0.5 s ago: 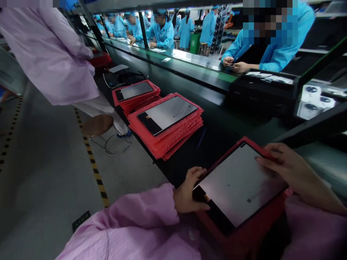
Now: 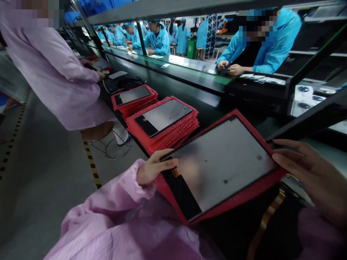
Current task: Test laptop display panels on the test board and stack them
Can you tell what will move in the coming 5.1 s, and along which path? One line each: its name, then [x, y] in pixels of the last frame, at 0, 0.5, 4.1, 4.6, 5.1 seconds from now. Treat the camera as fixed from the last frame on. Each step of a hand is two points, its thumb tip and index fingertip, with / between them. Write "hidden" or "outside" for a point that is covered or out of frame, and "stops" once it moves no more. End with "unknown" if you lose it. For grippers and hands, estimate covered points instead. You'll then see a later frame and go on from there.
laptop display panel: [218, 166] [159, 113] [164, 117] stops
red bubble-wrap sleeve: [225, 184] [163, 126] stops
laptop display panel: hidden hidden [210, 170] [199, 158] [213, 182]
red bubble-wrap sleeve: hidden hidden [183, 169] [180, 156] [201, 187]
left hand: [180, 160]/[177, 162] [141, 110]/[141, 112] [207, 192]/[198, 160] unknown
right hand: [272, 155]/[272, 142] [225, 169]/[223, 157] [271, 169]/[244, 159] [245, 171]/[236, 164] [255, 172]/[256, 164]

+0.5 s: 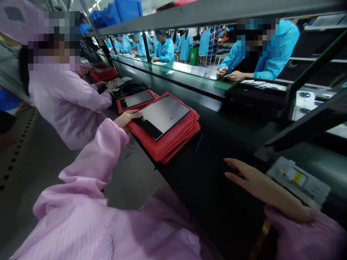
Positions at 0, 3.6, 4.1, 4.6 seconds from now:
laptop display panel: hidden [211, 172] [200, 159] [214, 184]
red bubble-wrap sleeve: hidden [184, 170] [181, 157] [202, 189]
left hand: [145, 113]/[145, 115] [207, 191]/[198, 161] unknown
right hand: [225, 171]/[223, 160] [270, 171]/[244, 161] [244, 172]/[236, 166] [255, 175]/[257, 168]

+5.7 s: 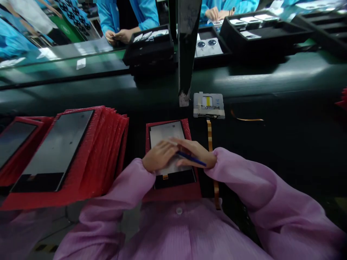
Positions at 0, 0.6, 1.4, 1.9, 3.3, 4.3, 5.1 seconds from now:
blue pen: [191, 158] [193, 164] [184, 162] [185, 169] [192, 170] [133, 148] [133, 148]
left hand: [172, 151]/[175, 148] [175, 158]/[178, 162] [165, 155]/[176, 154] [158, 133]/[159, 127] [178, 170]/[177, 162] [166, 184]/[157, 161] [186, 201]/[183, 188]
right hand: [175, 164]/[167, 139] [176, 164]/[165, 144] [180, 166]/[168, 146] [171, 171]/[177, 173] [179, 168]/[172, 160] [212, 200]/[220, 192] [188, 179]/[186, 177]

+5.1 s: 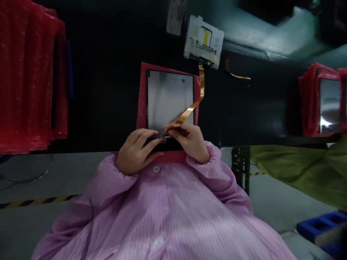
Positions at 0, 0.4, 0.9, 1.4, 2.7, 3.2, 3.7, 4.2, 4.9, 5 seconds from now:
long orange ribbon cable: [192, 106] [188, 100] [188, 102] [185, 101] stops
right hand: [168, 131]/[165, 129] [169, 132]/[165, 130] [170, 133]/[165, 128] [168, 135]/[166, 136] [169, 135]/[167, 137] [169, 136]/[166, 136] [169, 135]/[166, 138] stops

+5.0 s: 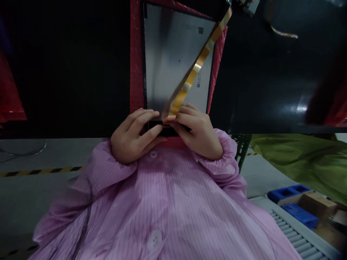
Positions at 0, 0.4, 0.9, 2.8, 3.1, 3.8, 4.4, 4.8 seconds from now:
laptop display panel: [177, 66] [177, 66] [177, 66] [223, 61] [198, 67] hidden hidden hidden
long orange ribbon cable: [197, 67] [198, 67] [198, 66] hidden [216, 67] stops
left hand: [163, 136]/[162, 128] [163, 134]/[168, 129] [164, 139]/[171, 131] [147, 104]/[135, 65] unknown
right hand: [172, 122]/[165, 124] [171, 122]/[164, 124] [171, 121]/[164, 123] [194, 121]/[191, 107] [167, 123]/[181, 86] outside outside unknown

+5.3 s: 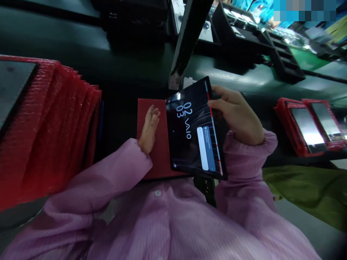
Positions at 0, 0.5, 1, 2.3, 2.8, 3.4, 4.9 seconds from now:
laptop display panel: [195, 130] [171, 120] [164, 113] [170, 117] [174, 124] [173, 116] [175, 126]
clear protective film: [195, 130] [171, 120] [164, 113] [170, 117] [182, 117] [187, 161] [176, 122]
left hand: [153, 115]/[158, 105] [141, 108]/[170, 107] [131, 104]/[160, 104] [136, 110]/[165, 112] [143, 112]/[168, 114] [130, 112]/[161, 111] [144, 108]/[173, 115]
right hand: [204, 102]/[196, 92] [183, 110]/[187, 80] [188, 144]/[194, 129] [180, 143]/[179, 128] [211, 98]/[207, 102] [236, 166]/[227, 166] [201, 86]/[194, 90]

